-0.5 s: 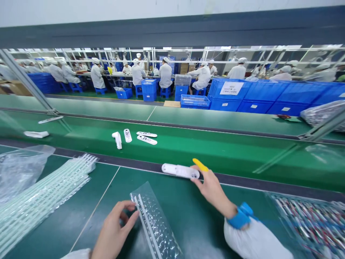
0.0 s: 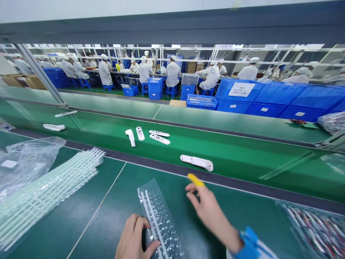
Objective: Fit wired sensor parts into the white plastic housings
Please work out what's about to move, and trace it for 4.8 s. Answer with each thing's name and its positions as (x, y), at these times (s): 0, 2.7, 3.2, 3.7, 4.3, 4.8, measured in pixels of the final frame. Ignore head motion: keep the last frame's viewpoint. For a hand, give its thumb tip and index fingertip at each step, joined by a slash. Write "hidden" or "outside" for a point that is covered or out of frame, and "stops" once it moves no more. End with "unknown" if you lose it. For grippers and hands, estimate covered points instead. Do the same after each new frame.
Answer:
white plastic housing: (130, 137) (183, 165) (197, 218) (195, 218) (193, 224) (197, 222)
left hand: (154, 235)/(149, 229) (170, 164)/(169, 162) (180, 206)/(173, 213) (177, 205)/(172, 213) (178, 211)/(173, 220) (176, 214)/(171, 221)

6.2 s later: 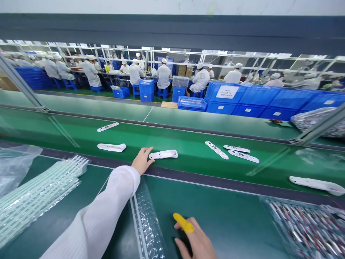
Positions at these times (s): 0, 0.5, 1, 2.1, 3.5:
white plastic housing: (163, 155) (171, 159) stops
white plastic housing: (112, 147) (112, 147) (112, 147) (112, 147) (185, 242)
clear plastic sheet with white strips: (147, 222) (147, 222) (129, 242) (130, 227) (124, 220)

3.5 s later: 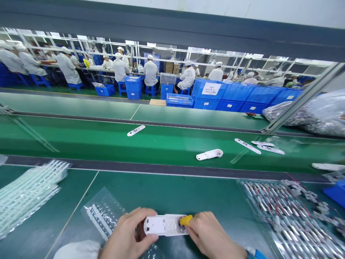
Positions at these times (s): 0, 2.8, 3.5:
white plastic housing: (167, 225) (193, 157) (193, 157)
left hand: (152, 233)/(159, 220) (249, 246)/(254, 247) (277, 213)/(269, 208)
right hand: (190, 223)/(190, 236) (295, 249)/(300, 247) (320, 250)/(318, 245)

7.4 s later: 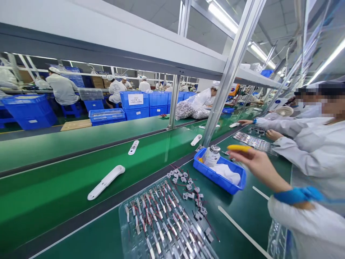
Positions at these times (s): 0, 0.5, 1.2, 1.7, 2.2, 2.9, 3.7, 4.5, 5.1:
small grey wired sensor part: hidden (190, 189) hidden hidden hidden outside outside (220, 217) (246, 167)
right hand: (229, 155)/(226, 151) (193, 195)/(190, 193) (157, 219)/(158, 220) (223, 224)/(226, 216) (215, 246)/(217, 248) outside outside (219, 215)/(218, 217) (244, 160)/(246, 159)

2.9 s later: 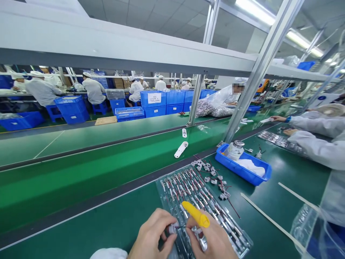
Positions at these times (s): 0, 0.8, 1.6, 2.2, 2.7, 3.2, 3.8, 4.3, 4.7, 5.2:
small grey wired sensor part: (172, 229) (179, 220) (246, 196) (273, 165) hidden hidden hidden hidden hidden hidden
small grey wired sensor part: hidden hidden hidden hidden hidden (207, 179) (172, 203) (167, 201) (174, 204) (178, 214)
left hand: (172, 229)/(178, 225) (172, 222)/(178, 227) (206, 209)/(212, 202) unknown
right hand: (192, 224)/(187, 228) (184, 223)/(180, 224) (245, 194)/(244, 197) (271, 158)/(273, 157) (267, 166)/(265, 167) (210, 180)/(204, 176) (196, 199)/(195, 197) (192, 186)/(192, 188) (184, 191)/(184, 199) (183, 200)/(179, 203)

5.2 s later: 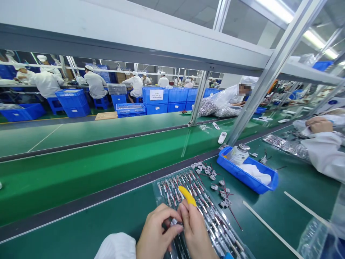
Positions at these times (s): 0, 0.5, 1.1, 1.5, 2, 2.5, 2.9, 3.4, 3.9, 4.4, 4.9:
small grey wired sensor part: (174, 222) (178, 217) (171, 214) (171, 216) (175, 221) (181, 216) (196, 220) (295, 183) (282, 176) hidden hidden
left hand: (181, 224)/(182, 223) (174, 220)/(179, 228) (173, 204)/(174, 209) (175, 209)/(175, 206) (183, 221)/(185, 223) (176, 210)/(181, 215) (193, 210)/(198, 224) (184, 224)/(196, 219) (181, 218)/(189, 213) (177, 200)/(183, 198) (176, 204)/(183, 196)
right hand: (180, 207)/(175, 208) (178, 212)/(174, 216) (180, 214)/(179, 222) (180, 216)/(180, 228) (179, 218)/(173, 221) (183, 214)/(184, 211) (188, 222)/(188, 223) (290, 178)/(293, 183) (283, 173)/(285, 174) (236, 189)/(233, 189) (207, 185)/(206, 186)

